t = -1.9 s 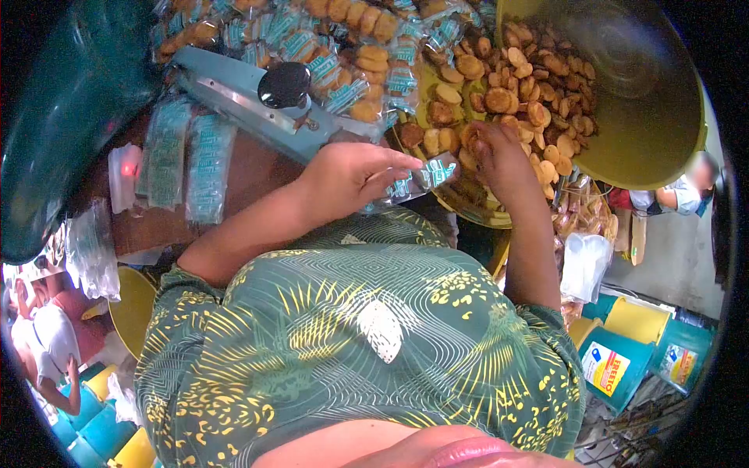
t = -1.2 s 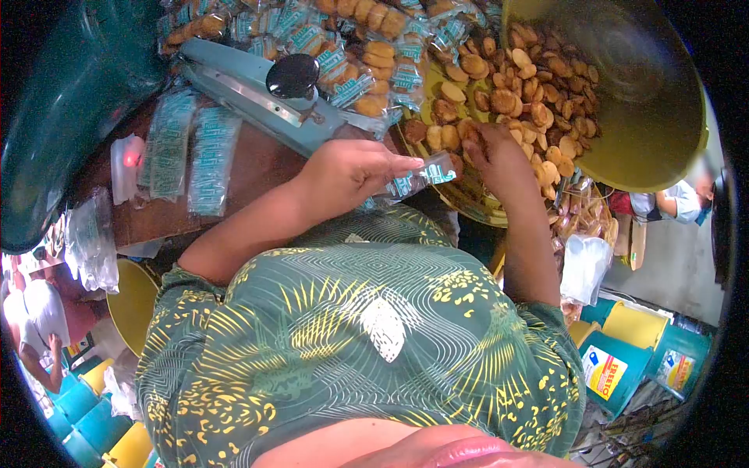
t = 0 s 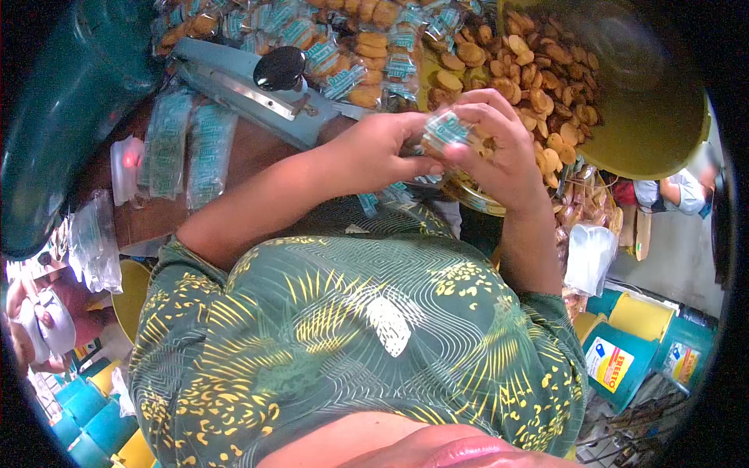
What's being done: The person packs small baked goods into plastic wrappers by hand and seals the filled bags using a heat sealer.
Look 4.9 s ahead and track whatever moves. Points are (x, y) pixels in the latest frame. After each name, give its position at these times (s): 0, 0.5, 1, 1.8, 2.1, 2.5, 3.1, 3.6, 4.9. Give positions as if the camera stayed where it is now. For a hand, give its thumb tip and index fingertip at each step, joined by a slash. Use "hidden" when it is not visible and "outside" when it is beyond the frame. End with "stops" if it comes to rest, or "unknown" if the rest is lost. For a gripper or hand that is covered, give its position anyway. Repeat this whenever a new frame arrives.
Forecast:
clear wrapper with teal print: (424, 154) (399, 165) (395, 166) (391, 169) (391, 168) (391, 168) (396, 169) (391, 186) (398, 168)
round browned biscuit: (438, 136) (403, 144) (398, 144) (391, 144) (391, 143) (390, 145) (392, 151) hidden hidden
round golden biscuit: hidden (472, 149) (483, 124) (489, 131) (487, 135) (485, 125) (477, 129) (415, 149) hidden
left hand: (439, 175)/(445, 139) (421, 169)/(427, 151) (414, 165)/(421, 152) (409, 165)/(419, 147) (411, 164)/(418, 149) (412, 165)/(419, 146) (408, 174)/(415, 154) (419, 184)/(422, 152) (431, 170)/(431, 127)
right hand: (453, 132)/(456, 120) (482, 153)/(487, 137) (491, 130)/(493, 105) (504, 132)/(492, 112) (499, 129)/(489, 118) (491, 125)/(486, 103) (480, 132)/(483, 116) (426, 151)/(428, 134) (426, 128)/(431, 113)

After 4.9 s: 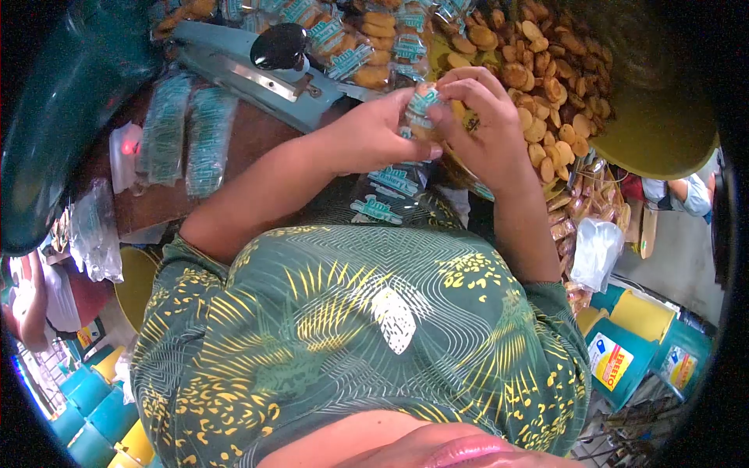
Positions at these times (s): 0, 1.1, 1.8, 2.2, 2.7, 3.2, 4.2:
clear wrapper with teal print: (407, 152) (420, 131) (408, 122) (407, 122) (403, 119) (403, 121) (413, 137)
round golden biscuit: hidden (481, 75) (510, 84) (494, 114) (470, 124) hidden hidden
round golden biscuit: hidden hidden hidden hidden (493, 119) (487, 111) (451, 115)
left hand: (442, 156)/(443, 110) (413, 171)/(425, 129) (410, 161)/(419, 125) (410, 160)/(418, 125) (405, 153)/(413, 117) (407, 156)/(415, 119) (414, 170)/(420, 133)
right hand: (438, 110)/(444, 95) (498, 79)/(496, 59) (501, 95)/(517, 71) (503, 95)/(516, 80) (491, 118)/(497, 104) (478, 119)/(482, 97) (465, 99)/(461, 88)

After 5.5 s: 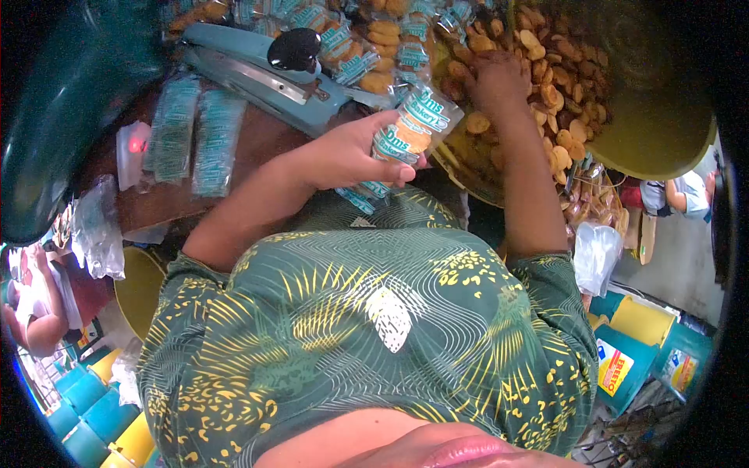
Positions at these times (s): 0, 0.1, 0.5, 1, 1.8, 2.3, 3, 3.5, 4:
blue heat sealer: (264, 75) (264, 75) (264, 75) (264, 75) (264, 75) (242, 69) (229, 75) (233, 70) (252, 67)
clear wrapper with teal print: (398, 144) (393, 141) (393, 138) (384, 141) (435, 236) (270, 123) (251, 128) (253, 123) (241, 165)
left hand: (414, 177)/(423, 137) (409, 176)/(417, 133) (408, 171)/(415, 126) (402, 176)/(411, 128) (259, 113)/(348, 107) (270, 124)/(267, 100) (253, 112)/(261, 90) (255, 100)/(259, 82) (218, 196)/(245, 119)
right hand: (468, 65)/(479, 50) (461, 66)/(470, 52) (469, 74)/(478, 61) (426, 98)/(425, 81) (392, 118)/outside (351, 37)/outside (296, 59)/(274, 30) (299, 68)/(268, 46) (378, 69)/(365, 35)

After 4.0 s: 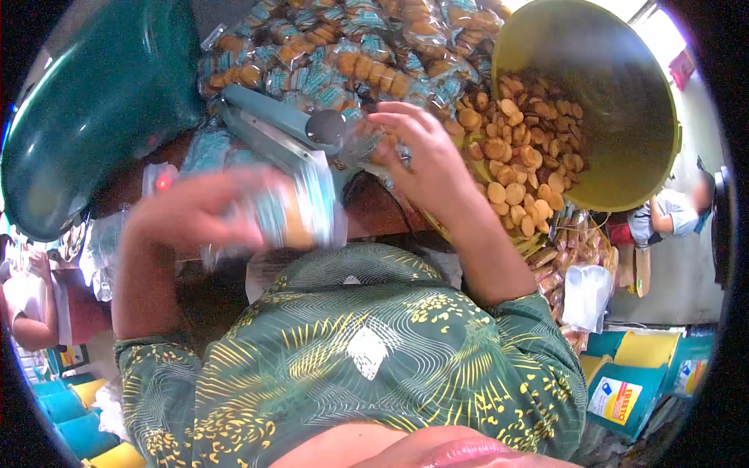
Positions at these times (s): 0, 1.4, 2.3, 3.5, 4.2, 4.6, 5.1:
clear wrapper with teal print: hidden hidden hidden (203, 180) (377, 198) (390, 215) (386, 215)
left hand: (262, 233)/(284, 178) (227, 173)/(220, 171) (215, 167)/(212, 157) (209, 166)/(201, 165) (353, 187)/(360, 173) (388, 197)/(392, 189) (388, 200)/(391, 192)
right hand: (385, 146)/(377, 119) (473, 107)/(476, 103) (489, 108)/(491, 103) (465, 122)/(473, 107) (476, 196)/(487, 172) (468, 217)/(474, 192) (471, 216)/(479, 194)

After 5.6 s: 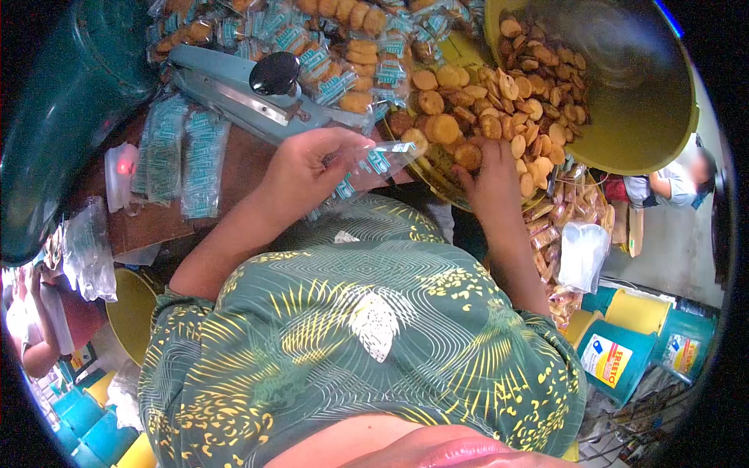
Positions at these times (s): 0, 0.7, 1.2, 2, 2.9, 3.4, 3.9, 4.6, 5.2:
clear wrapper with teal print: (360, 174) (378, 154) (393, 173) (405, 155) (407, 176) (405, 169) (404, 169) (400, 147) (403, 152)
round golden biscuit: hidden (471, 166) (465, 167) (397, 152) hidden hidden hidden hidden hidden
left hand: (360, 155)/(365, 148) (369, 138)/(383, 126) (388, 167)/(399, 148) (413, 175)/(424, 152) (421, 200)/(428, 168) (412, 195)/(425, 162) (419, 199)/(423, 157) (403, 181)/(413, 144) (404, 191)/(412, 150)
right hand: (465, 167)/(480, 141) (475, 172)/(490, 158) (469, 170)/(480, 159) (467, 155)/(472, 142) (434, 165)/(437, 151) (472, 174)/(474, 160) (425, 153)/(431, 138) (454, 151)/(461, 125) (462, 117)/(463, 105)

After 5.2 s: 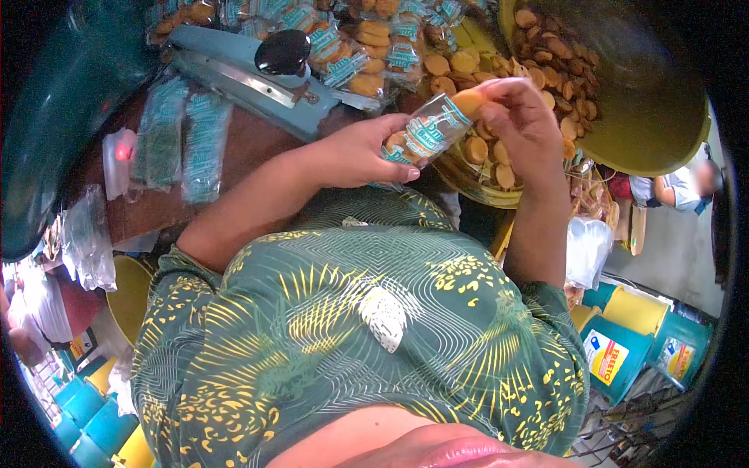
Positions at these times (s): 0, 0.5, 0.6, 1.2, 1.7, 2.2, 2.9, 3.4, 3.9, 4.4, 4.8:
blue heat sealer: (254, 80) (254, 80) (254, 80) (254, 80) (254, 80) (239, 67) (228, 82) (238, 81) (254, 82) stops
clear wrapper with teal print: (417, 139) (413, 131) (414, 132) (413, 136) (391, 180) (292, 141) (235, 142) (236, 140) (162, 64) hidden hidden
round golden biscuit: (468, 104) (429, 110) (431, 110) (420, 125) hidden hidden hidden hidden hidden hidden hidden
left hand: (417, 179)/(426, 137) (419, 170)/(425, 129) (419, 171)/(426, 130) (422, 176)/(429, 131) (336, 173)/(377, 127) (272, 154)/(290, 119) (228, 129)/(235, 108) (250, 90)/(248, 82) (122, 42)/outside (193, 115)/(177, 114) (185, 111)/(176, 105)
right hand: (481, 107)/(483, 94) (457, 137)/(457, 114) (461, 133)/(463, 115) (449, 105)/(456, 94) (440, 115)/(471, 19) (325, 86)/(331, 31) (307, 44)/(278, 23) (307, 52)/(280, 46) (428, 27)/(429, 3) (478, 74)/(484, 55) (463, 140)/(473, 116)

